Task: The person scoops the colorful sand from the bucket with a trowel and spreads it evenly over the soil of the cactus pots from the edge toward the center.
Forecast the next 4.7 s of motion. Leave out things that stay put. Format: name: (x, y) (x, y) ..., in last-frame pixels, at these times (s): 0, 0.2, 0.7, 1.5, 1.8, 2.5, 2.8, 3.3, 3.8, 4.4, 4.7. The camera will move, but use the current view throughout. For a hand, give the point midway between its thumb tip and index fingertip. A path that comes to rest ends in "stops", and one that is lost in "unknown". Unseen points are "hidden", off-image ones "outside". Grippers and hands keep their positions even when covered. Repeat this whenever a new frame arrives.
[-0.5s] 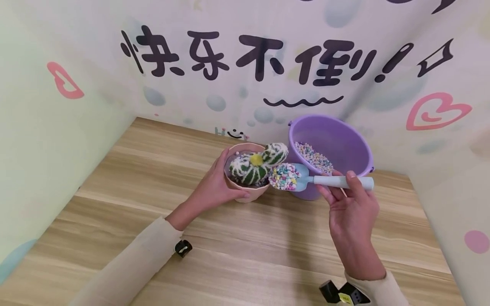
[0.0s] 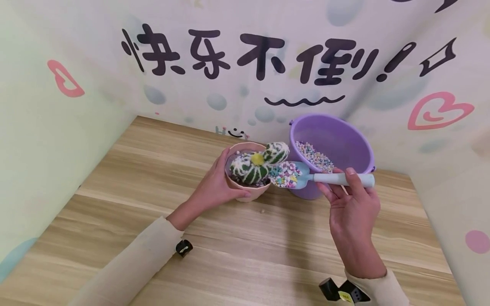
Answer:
light blue trowel: (311, 178) (311, 178) (310, 177) (310, 175) (310, 175) (310, 176) (308, 175) (306, 175) (307, 173) (304, 170) (300, 169)
right hand: (347, 168) (347, 168) (345, 166) (344, 163) (344, 161) (344, 161) (342, 160) (340, 157) (339, 153) (335, 144) (331, 144)

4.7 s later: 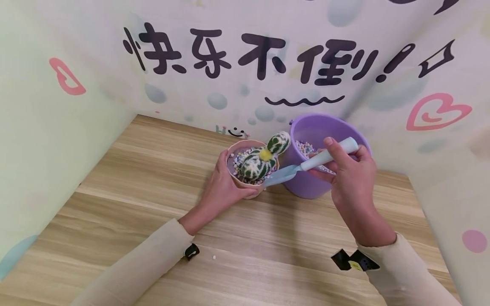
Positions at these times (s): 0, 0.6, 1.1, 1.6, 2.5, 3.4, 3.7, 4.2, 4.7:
light blue trowel: (300, 167) (315, 161) (350, 142) (357, 131) (347, 134) (341, 134) (338, 134) (334, 134) (333, 135)
pink pot with cactus: (252, 169) (253, 169) (254, 170) (255, 169) (255, 159) (255, 155) stops
left hand: (242, 169) (242, 166) (249, 164) (251, 163) (252, 155) (252, 153) (252, 153) (255, 150) (250, 149)
right hand: (331, 143) (349, 135) (390, 114) (388, 107) (371, 112) (359, 114) (352, 115) (344, 116) (343, 118)

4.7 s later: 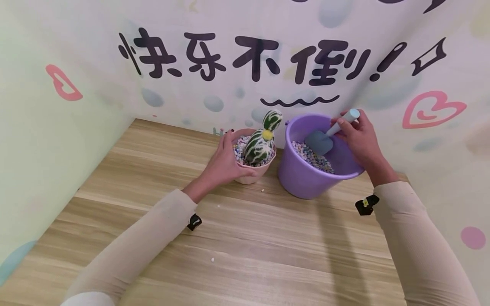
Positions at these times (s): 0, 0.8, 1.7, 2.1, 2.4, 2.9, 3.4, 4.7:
light blue trowel: (328, 134) (328, 140) (328, 143) (328, 144) (329, 146) (330, 148) stops
right hand: (338, 117) (338, 121) (336, 122) (338, 121) (339, 122) (338, 123) (339, 123) (334, 127)

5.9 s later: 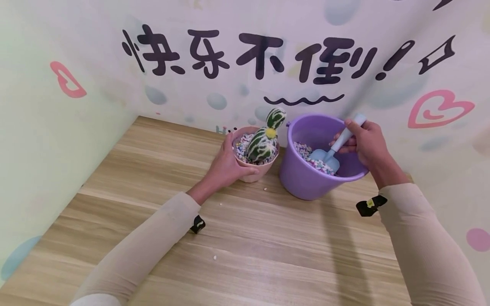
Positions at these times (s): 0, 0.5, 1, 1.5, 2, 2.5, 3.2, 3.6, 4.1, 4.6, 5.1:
light blue trowel: (332, 151) (332, 149) (332, 145) (336, 139) (344, 136) (350, 139) (357, 151) (353, 158) (346, 169) (337, 179) (323, 185)
pink pot with cactus: (256, 154) (255, 153) (254, 154) (253, 156) (252, 158) (252, 157) (250, 161) (249, 163) (249, 165) stops
left hand: (247, 150) (246, 150) (245, 151) (244, 152) (241, 151) (240, 152) (241, 158) (241, 160) (240, 162) (239, 163) (237, 167)
right hand: (343, 124) (343, 123) (348, 120) (359, 116) (370, 115) (378, 118) (389, 133) (389, 142) (385, 156) (375, 166) (361, 172)

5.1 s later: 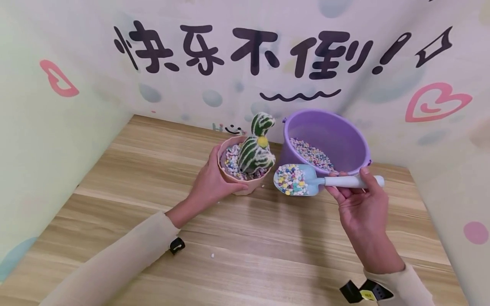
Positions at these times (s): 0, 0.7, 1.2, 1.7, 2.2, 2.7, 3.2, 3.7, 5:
light blue trowel: (320, 181) (307, 181) (302, 177) (303, 172) (302, 172) (302, 173) (302, 174) (297, 175) (288, 171)
right hand: (357, 167) (342, 171) (338, 167) (338, 160) (336, 157) (336, 157) (336, 156) (329, 155) (320, 143)

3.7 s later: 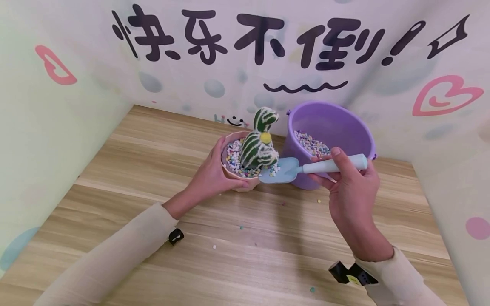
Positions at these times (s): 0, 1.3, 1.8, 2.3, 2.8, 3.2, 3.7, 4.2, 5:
light blue trowel: (301, 169) (293, 165) (291, 164) (301, 162) (319, 162) (336, 150) (352, 131) (354, 121) (350, 120)
pink pot with cactus: (246, 161) (247, 162) (247, 162) (247, 162) (248, 163) (248, 162) (249, 161) (251, 157) (251, 151)
left hand: (237, 158) (237, 159) (238, 160) (241, 160) (242, 155) (243, 155) (241, 155) (245, 153) (248, 146)
right hand: (335, 149) (326, 137) (327, 137) (335, 134) (351, 130) (374, 118) (399, 102) (400, 98) (386, 93)

